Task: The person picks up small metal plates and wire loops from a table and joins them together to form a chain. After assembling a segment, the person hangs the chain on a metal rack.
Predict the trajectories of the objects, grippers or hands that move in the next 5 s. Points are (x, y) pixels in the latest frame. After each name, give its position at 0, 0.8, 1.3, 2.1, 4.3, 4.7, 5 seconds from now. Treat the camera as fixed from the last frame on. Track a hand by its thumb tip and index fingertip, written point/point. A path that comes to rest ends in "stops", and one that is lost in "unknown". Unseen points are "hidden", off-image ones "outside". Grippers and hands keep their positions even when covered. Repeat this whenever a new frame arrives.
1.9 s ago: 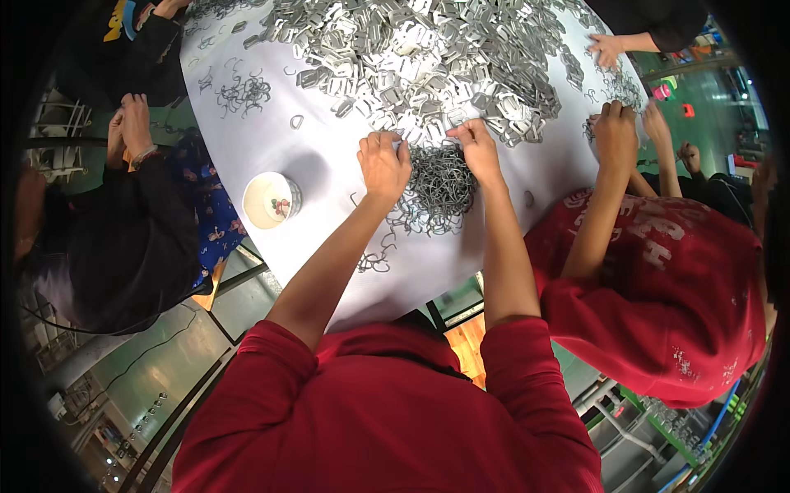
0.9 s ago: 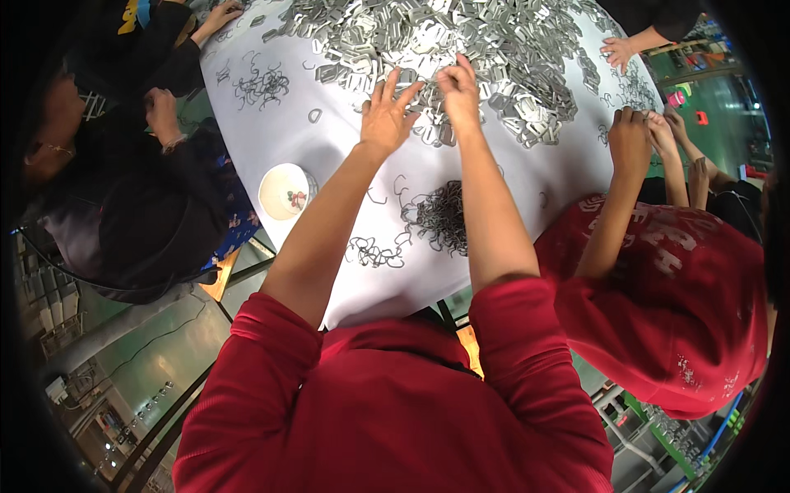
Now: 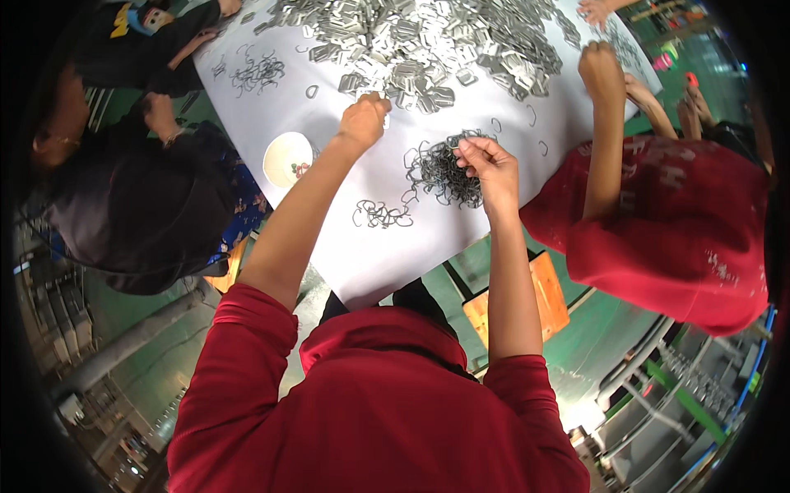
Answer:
chain of metal plates and wire hooks: hidden (410, 157) (422, 125) (384, 137) (364, 125) (361, 130) (356, 132)
left hand: (375, 115)/(386, 104) (400, 155)/(403, 146) (396, 79)/(399, 72) (381, 92)/(396, 84) (354, 119)/(364, 103) (350, 124)/(360, 108) (347, 125)/(357, 110)
right hand: (462, 142)/(461, 142) (409, 164)/(414, 167) (436, 132)/(438, 133) (390, 142)/(397, 139) (396, 217)/(404, 218) (397, 214)/(398, 211) (404, 216)/(403, 211)

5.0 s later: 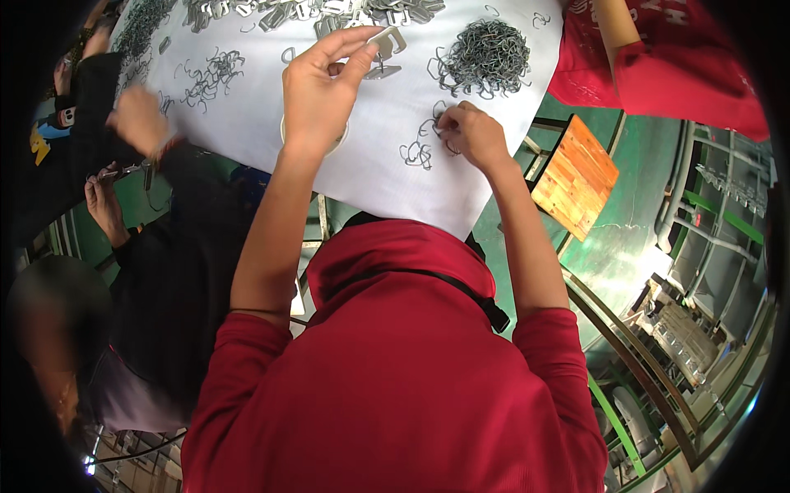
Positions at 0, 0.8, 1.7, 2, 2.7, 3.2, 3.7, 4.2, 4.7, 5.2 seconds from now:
chain of metal plates and wire hooks: (386, 54) (381, 63) (391, 65) (397, 71) (410, 61) (433, 54) (417, 60) (434, 56) (442, 37) (442, 23)
left hand: (374, 50)/(373, 33) (368, 60)/(367, 42) (382, 64)/(381, 45) (383, 64)/(386, 46) (401, 58)/(401, 38) (425, 46)/(425, 26) (407, 58)/(409, 43) (416, 51)/(428, 34) (423, 47)/(435, 30) (325, 36)/(324, 12)
right hand: (451, 131)/(447, 127) (435, 123)/(433, 121) (442, 181)/(444, 179) (447, 178)/(451, 174) (447, 163)/(455, 159) (448, 151)/(455, 147) (468, 111)/(460, 113) (453, 58)/(449, 57) (447, 41)/(444, 41) (462, 20)/(463, 19)

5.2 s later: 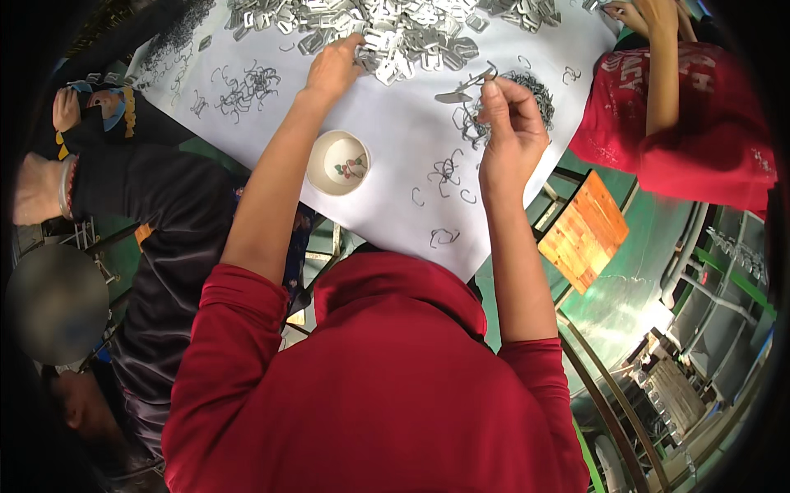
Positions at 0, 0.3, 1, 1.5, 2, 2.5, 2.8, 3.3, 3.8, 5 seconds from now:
chain of metal plates and wire hooks: (467, 86) (488, 111) (484, 117) (479, 109) (436, 80) (425, 64) (428, 59) (424, 65) (421, 77) (466, 71)
left hand: (359, 67)/(361, 43) (349, 61)/(352, 49) (480, 91)/(472, 85) (480, 97)/(472, 88) (438, 65)/(435, 57) (426, 55)/(422, 49) (418, 53)/(412, 43) (418, 56)/(411, 46) (419, 64)/(412, 52) (355, 34)/(351, 31)
right hand: (486, 85)/(488, 83) (508, 110)/(508, 102) (501, 137)/(500, 134) (484, 131)/(486, 127) (472, 164)/(471, 140) (474, 149)/(466, 143) (462, 148)/(462, 142) (466, 151)/(466, 147) (475, 155)/(474, 149) (506, 57)/(504, 58)

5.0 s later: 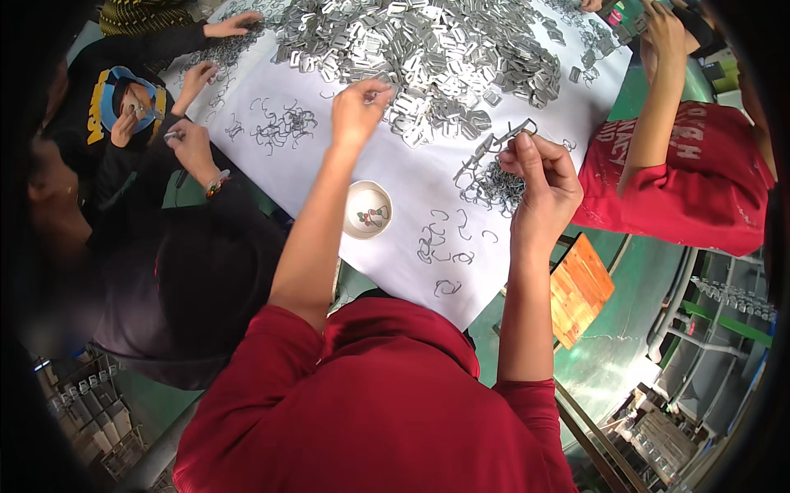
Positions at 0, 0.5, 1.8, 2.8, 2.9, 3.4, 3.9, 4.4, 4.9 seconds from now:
left hand: (396, 97)/(392, 93) (377, 115)/(372, 108) (521, 125)/(520, 119) (493, 114)/(500, 100) (462, 96)/(471, 87) (409, 134)/(420, 122) (518, 95)/(518, 88) (512, 93)/(508, 83) (498, 91)/(492, 81)
right hand: (522, 137)/(520, 137) (508, 137)/(509, 135) (490, 184)/(498, 179) (526, 126)/(544, 136) (536, 127)/(554, 139) (530, 128)/(553, 140) (516, 139)/(534, 151) (479, 193)/(481, 193) (511, 147)/(512, 142)

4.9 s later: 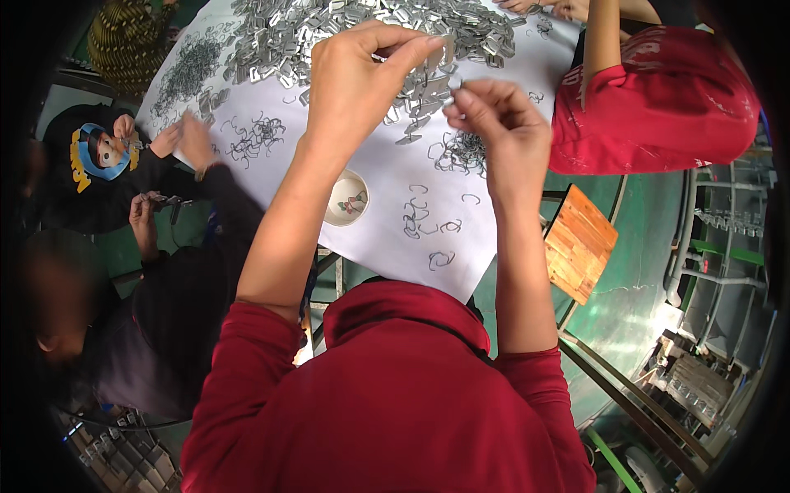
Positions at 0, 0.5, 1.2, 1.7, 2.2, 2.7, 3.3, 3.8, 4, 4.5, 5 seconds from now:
chain of metal plates and wire hooks: (428, 96) (431, 102) (447, 111) (452, 105) (422, 65) (403, 73) (401, 56) (399, 66) (401, 49) (432, 71) (418, 88)
left hand: (432, 46)/(426, 39) (404, 52)/(409, 47) (398, 73)/(394, 62) (488, 32)/(486, 24) (436, 2)/outside (417, 0)/outside (403, 15)/outside (374, 26)/(375, 2) (354, 92)/(362, 78) (354, 57)/(356, 48) outside
right hand: (463, 98)/(464, 94) (479, 52)/(489, 47) (497, 63)/(508, 58) (483, 75)/(493, 70) (430, 178)/(442, 158) (437, 162)/(440, 163) (464, 23)/(477, 14) outside outside (456, 10)/(481, 4) (453, 11)/(482, 6)

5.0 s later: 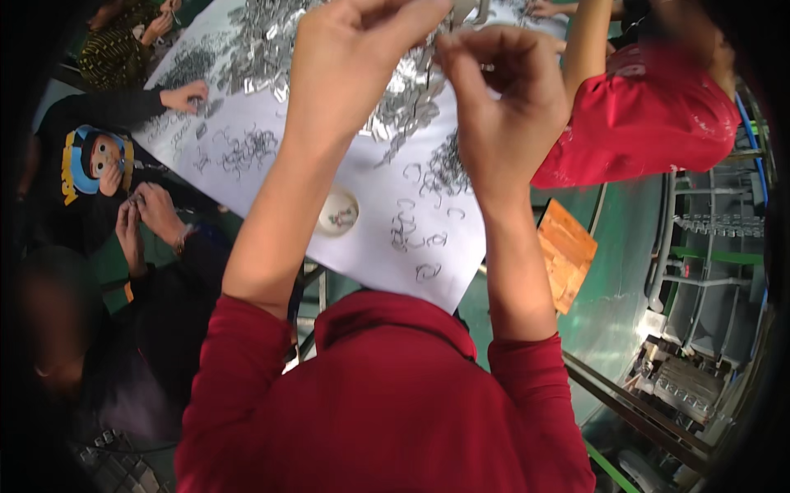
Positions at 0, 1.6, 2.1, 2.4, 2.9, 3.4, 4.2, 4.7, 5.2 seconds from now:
chain of metal plates and wire hooks: (417, 108) hidden hidden hidden (411, 109) (440, 69) (616, 109) (661, 381) (595, 360)
right hand: (451, 40)/(476, 37) (435, 160)/(434, 158) (458, 191)/(455, 182) (442, 206)/(439, 200) (436, 176)/(436, 183) outside unknown

